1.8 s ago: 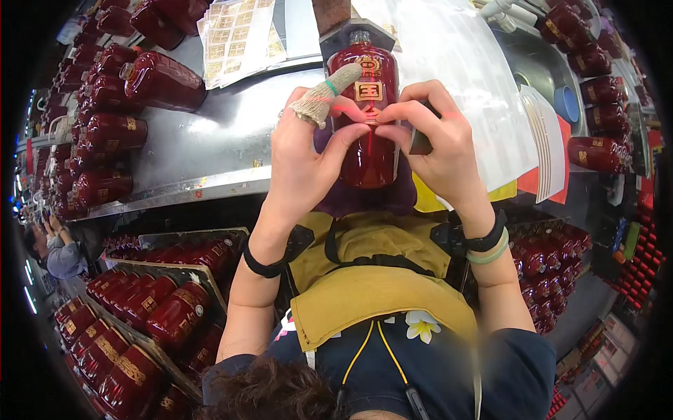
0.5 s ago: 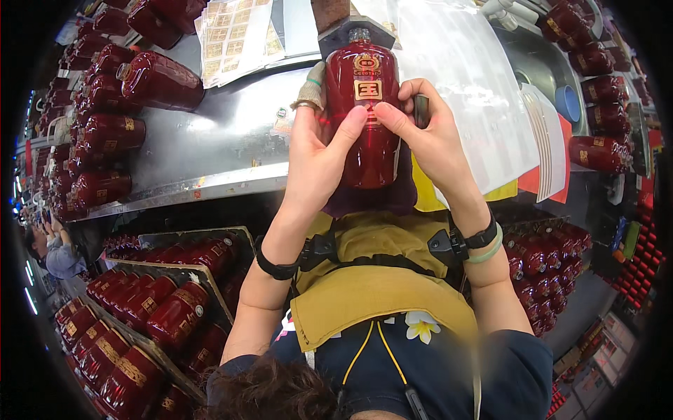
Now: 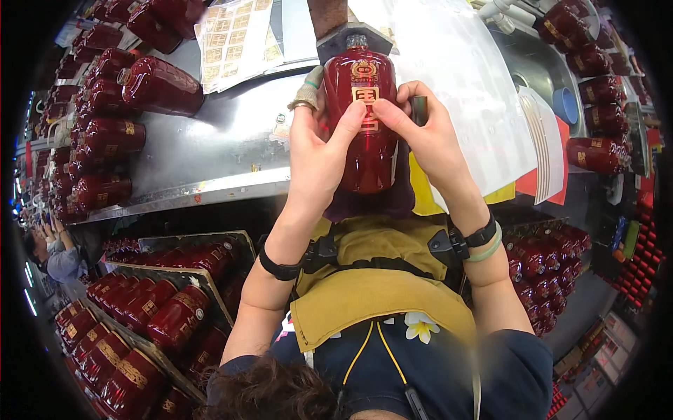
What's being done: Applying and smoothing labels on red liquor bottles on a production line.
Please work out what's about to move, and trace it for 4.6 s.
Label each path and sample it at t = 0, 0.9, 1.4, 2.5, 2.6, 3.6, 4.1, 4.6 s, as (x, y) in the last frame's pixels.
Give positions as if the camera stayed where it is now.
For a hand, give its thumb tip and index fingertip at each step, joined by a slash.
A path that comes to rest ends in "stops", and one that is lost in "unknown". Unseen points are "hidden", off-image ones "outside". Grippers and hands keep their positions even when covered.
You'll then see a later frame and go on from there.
green scraper card: (419, 110) (357, 76) hidden hidden hidden hidden (449, 164) (434, 149)
gold band label with round emblem: hidden (445, 174) (445, 174) (438, 158) (438, 129) (449, 84) (360, 183) (368, 147)
left hand: (359, 100)/(337, 71) (264, 104)/(306, 75) (336, 77)/(342, 52) (353, 132)/(335, 60) (326, 134)/(315, 67) (341, 92)/(382, 34) (324, 175)/(326, 143) (328, 127)/(321, 103)
right hand: (372, 105)/(392, 105) (373, 84)/(363, 66) (395, 52)/(380, 31) (444, 122)/(426, 112) (451, 107)/(436, 94) (443, 64)/(466, 73) (404, 175)/(413, 170) (397, 142)/(401, 146)

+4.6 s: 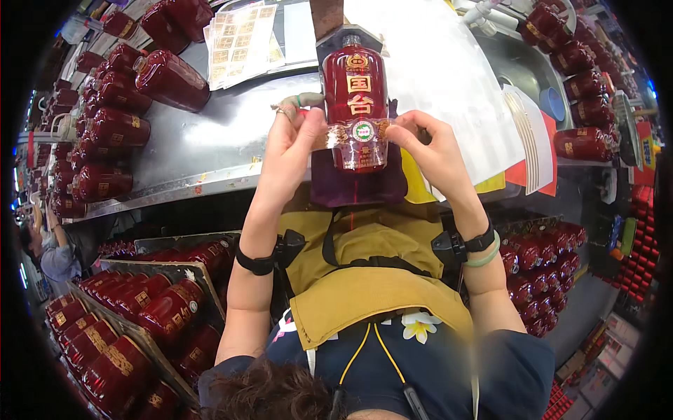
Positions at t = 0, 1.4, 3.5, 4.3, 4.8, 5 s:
gold band label with round emblem: (362, 132) (505, 80) (363, 130) stops
left hand: (325, 117)/(319, 97) (315, 128)/(312, 108) (330, 130)/(323, 107) stops
right hand: (388, 131)/(392, 136) (499, 59)/(507, 63) (388, 127)/(389, 132) stops

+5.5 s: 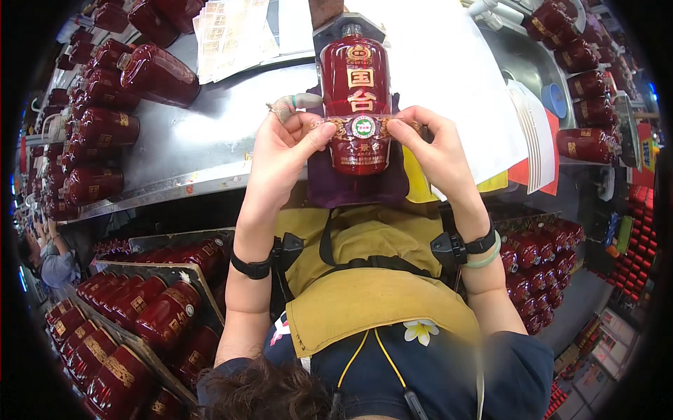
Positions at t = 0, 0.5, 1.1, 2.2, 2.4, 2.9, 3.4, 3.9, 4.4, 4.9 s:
green scraper card: (425, 133) (447, 122) (362, 83) (416, 127) (418, 119) (348, 217) (382, 176) (412, 139) (414, 135) (416, 131)
left hand: (329, 128)/(319, 100) (353, 132)/(308, 81) (369, 135)/(325, 79) (351, 148)/(321, 87) (348, 145)/(320, 86) (330, 128)/(318, 87) (315, 128)/(314, 107) (328, 126)/(324, 104) (330, 128)/(323, 104) (370, 185)/(340, 130)
right hand: (389, 124)/(389, 129) (443, 103)/(444, 88) (388, 91)/(370, 72) (378, 145)/(383, 99) (399, 120)/(400, 85) (383, 208)/(371, 205) (358, 192)/(399, 89) (370, 135)/(400, 93) (364, 186)/(406, 88) (371, 165)/(398, 93)

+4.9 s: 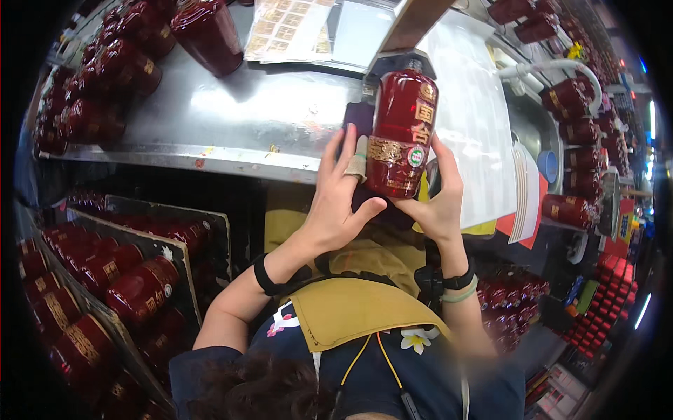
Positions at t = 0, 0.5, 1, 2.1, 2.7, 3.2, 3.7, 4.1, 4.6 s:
red liquor bottle: (403, 132) (397, 131) (393, 128) (396, 125) (389, 127) (397, 127) stops
green scraper card: (440, 169) (441, 167) (436, 165) (445, 150) (428, 127) (450, 131) (470, 135) (471, 147) (458, 148)
gold band label with round emblem: (402, 154) (391, 153) (389, 153) (389, 153) (383, 151) (393, 153) (394, 153) (388, 152) (384, 152)
left hand: (391, 206)/(372, 149) (381, 186)/(376, 131) (369, 187)/(370, 140) (389, 194)/(419, 151) (374, 180)/(364, 125) (384, 184)/(369, 125) (381, 189)/(408, 161) (374, 183)/(404, 153) (379, 181)/(414, 144)
right hand: (392, 189)/(433, 132) (407, 164)/(428, 130) (408, 157)/(416, 130) (456, 149)/(461, 129) (432, 162)/(432, 145) (409, 193)/(398, 188) (474, 131)/(492, 116) (479, 140)/(495, 126) (466, 141)/(477, 128)

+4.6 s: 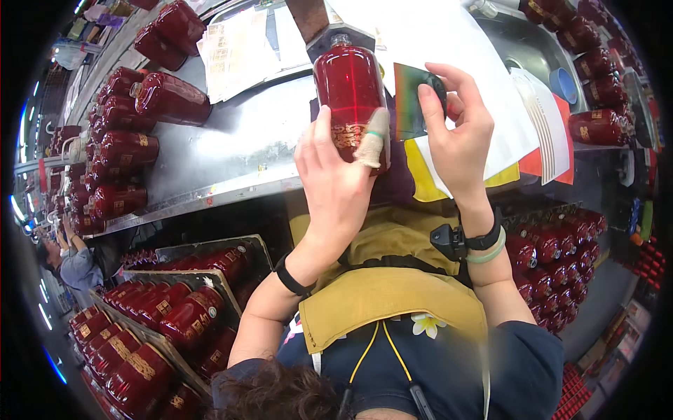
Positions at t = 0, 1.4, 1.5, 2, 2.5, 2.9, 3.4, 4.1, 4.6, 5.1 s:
green scraper card: (419, 101) (397, 125) (412, 119) (433, 105) (378, 91) (407, 119) (409, 131) (408, 135) (415, 114) (373, 150)
left hand: (364, 164)/(372, 117) (363, 164)/(318, 115) (364, 162)/(321, 114) (361, 170)/(347, 131) (364, 165)/(312, 110) (358, 167)/(317, 112) (367, 134)/(320, 97) (342, 132)/(319, 99) (391, 181)/(357, 119) (356, 169)/(334, 122)
right hand: (425, 90)/(430, 70) (403, 115)/(407, 102) (413, 109)/(417, 98) (434, 98)/(438, 85) (395, 98)/(385, 82) (409, 112)/(407, 95) (415, 117)/(416, 95) (411, 124)/(414, 107) (416, 125)/(419, 107) (391, 142)/(388, 133)

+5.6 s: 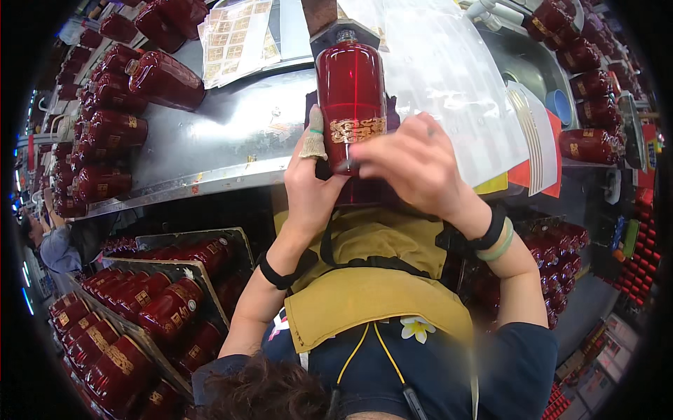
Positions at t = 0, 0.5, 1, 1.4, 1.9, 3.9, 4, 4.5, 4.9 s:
green scraper card: (349, 166) (362, 99) (371, 119) (378, 134) (367, 189) (362, 186) (381, 115) (431, 77) (343, 152)
gold band label with round emblem: (356, 129) (369, 133) (338, 130) (355, 124) (358, 127) (356, 127) (352, 125) (362, 127) (356, 124)
left hand: (352, 164)/(320, 111) (364, 162)/(316, 109) (346, 168)/(318, 115) (344, 167)/(322, 113) (362, 185)/(328, 125) (376, 208)/(321, 113) (365, 171)/(327, 111) (362, 166)/(352, 112) (356, 159)/(330, 107)
right hand: (374, 163)/(366, 151) (386, 123)/(375, 118) (375, 140)/(366, 132) (387, 161)/(377, 155) (394, 177)/(391, 170) (387, 183)/(375, 177) (391, 123)/(389, 110) (424, 82)/(430, 64) (377, 144)/(366, 139)

